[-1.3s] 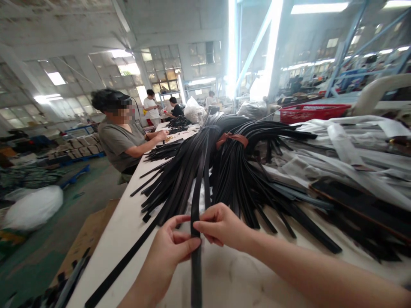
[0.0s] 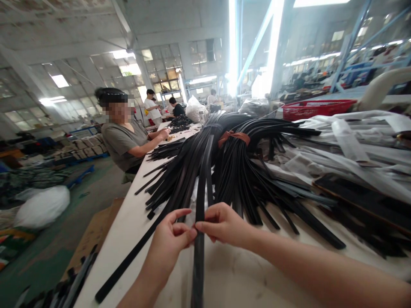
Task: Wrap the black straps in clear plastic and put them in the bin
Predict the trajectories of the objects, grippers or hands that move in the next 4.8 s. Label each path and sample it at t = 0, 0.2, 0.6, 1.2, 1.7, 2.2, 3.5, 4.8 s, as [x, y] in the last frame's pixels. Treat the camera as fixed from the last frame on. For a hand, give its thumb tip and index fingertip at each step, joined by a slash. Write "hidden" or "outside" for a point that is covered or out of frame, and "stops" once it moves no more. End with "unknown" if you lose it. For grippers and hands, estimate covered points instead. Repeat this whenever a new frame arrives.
black strap: [200, 224] [207, 234] [203, 251] [202, 231] [199, 227] [205, 242] [201, 253] [182, 304]
clear plastic sleeve: [198, 274] [202, 290] outside [187, 284] [183, 285] [196, 281] [196, 278] outside
left hand: [200, 231]/[190, 213] [205, 239]/[197, 218] [202, 229]/[203, 226] [203, 228]/[208, 248] [203, 228]/[202, 246] [205, 234]/[214, 250] [204, 228]/[206, 248] outside
right hand: [196, 222]/[207, 232] [205, 200]/[213, 207] [207, 206]/[215, 208] [201, 216]/[212, 222] [206, 196]/[207, 206] [213, 186]/[215, 194] [208, 193]/[217, 203] [209, 198]/[212, 202]

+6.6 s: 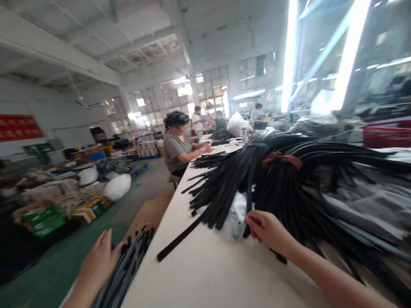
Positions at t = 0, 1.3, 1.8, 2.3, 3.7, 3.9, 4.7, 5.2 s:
clear plastic sleeve: hidden [215, 215] [205, 240] [189, 280] [253, 268] [240, 251] [235, 254] [235, 255]
right hand: [243, 219]/[247, 229] [254, 216]/[247, 195] [240, 225]/[242, 212] [241, 229]/[248, 224] [252, 277]/[260, 272] [241, 228]/[245, 238] [239, 234]/[246, 240] [243, 225]/[251, 236]

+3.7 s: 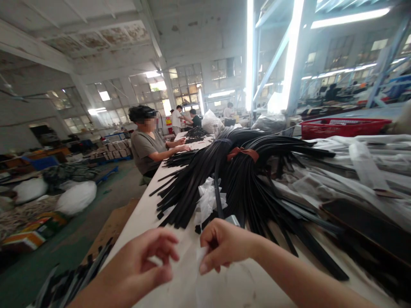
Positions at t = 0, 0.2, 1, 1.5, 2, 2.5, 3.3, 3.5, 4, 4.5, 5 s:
black strap: [217, 184] [217, 184] [217, 184] [217, 184] [215, 177] [219, 170] [214, 178] stops
clear plastic sleeve: [202, 265] [195, 249] [190, 254] [191, 255] [194, 264] [199, 259] [193, 271] [194, 272] [191, 270] [190, 270] [189, 273]
left hand: [173, 255]/[169, 235] [205, 228]/[201, 214] [199, 234]/[198, 218] [198, 226]/[191, 232] [205, 236]/[195, 239] [205, 223]/[199, 229] [200, 231]/[197, 233] [200, 232]/[200, 235] [199, 232]/[200, 237] stops
right hand: [199, 275]/[210, 266] [196, 226]/[201, 235] [196, 232]/[203, 236] [200, 222]/[209, 231] [212, 206]/[220, 205] [221, 203]/[220, 206] [200, 222]/[202, 223] [202, 224]/[203, 224] stops

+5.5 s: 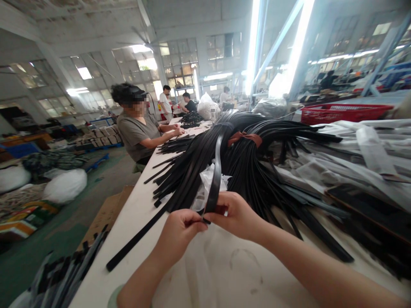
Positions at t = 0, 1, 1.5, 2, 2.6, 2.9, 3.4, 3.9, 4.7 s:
black strap: [218, 163] [217, 179] [217, 190] [221, 197] [215, 204] [151, 187] [214, 220] [205, 223] [213, 232]
clear plastic sleeve: [196, 267] [212, 269] [208, 270] [197, 268] [185, 271] [155, 261] [203, 280] [194, 277] [196, 285]
left hand: [206, 226]/[205, 232] [216, 226]/[204, 240] [214, 222]/[203, 236] [212, 220]/[203, 234] [212, 224]/[201, 231] [165, 201]/[160, 205] [213, 223]/[200, 236] [205, 214]/[197, 228] [210, 224]/[200, 239]
right hand: [206, 219]/[207, 222] [215, 188]/[219, 197] [211, 195]/[216, 204] [209, 194]/[213, 203] [216, 183]/[215, 173] [227, 172]/[221, 173] [215, 189]/[220, 194] [207, 205]/[217, 215] [215, 189]/[220, 198]

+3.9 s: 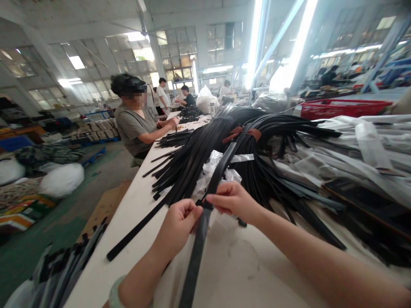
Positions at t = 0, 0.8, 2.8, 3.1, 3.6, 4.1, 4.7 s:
black strap: [205, 214] [213, 222] hidden hidden hidden hidden hidden
clear plastic sleeve: hidden hidden hidden hidden [242, 158] [260, 135] [209, 225]
left hand: [205, 206]/[197, 219] [210, 215]/[200, 230] [85, 248]/[86, 234] [213, 189]/[214, 173] [222, 185]/[226, 169] [224, 187]/[225, 171] [207, 236]/[218, 241]
right hand: [207, 196]/[217, 207] [215, 181]/[220, 190] [226, 174]/[227, 174] [231, 175]/[231, 161] [260, 155]/[254, 157] [262, 157]/[257, 153] [202, 206]/[200, 207]

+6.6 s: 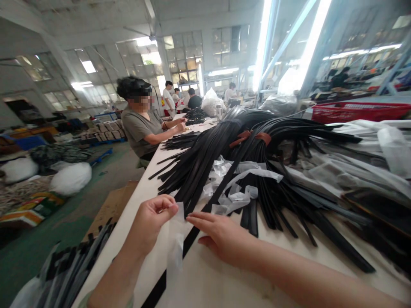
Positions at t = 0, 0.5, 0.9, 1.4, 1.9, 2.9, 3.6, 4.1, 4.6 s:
black strap: [225, 182] [232, 184] [235, 195] [249, 182] [248, 178] [243, 172] [241, 176] [230, 183] [233, 198]
clear plastic sleeve: [175, 257] [174, 262] [173, 269] [181, 281] [182, 278] [185, 278] [198, 274] [207, 254] [212, 252]
left hand: [182, 207]/[174, 216] [181, 210]/[169, 203] [183, 215]/[174, 206] [191, 229]/[188, 217] [197, 234]/[196, 219] [206, 232]/[204, 221] [218, 236]/[217, 255] [219, 234]/[214, 251] [220, 235]/[217, 257]
right hand: [202, 241]/[185, 222] [227, 223]/[223, 230] [222, 263]/[216, 266] [219, 202]/[217, 209] [216, 208]/[220, 214] [225, 205]/[226, 214] [223, 220]/[226, 227] [225, 179]/[227, 192] [226, 188]/[220, 195]

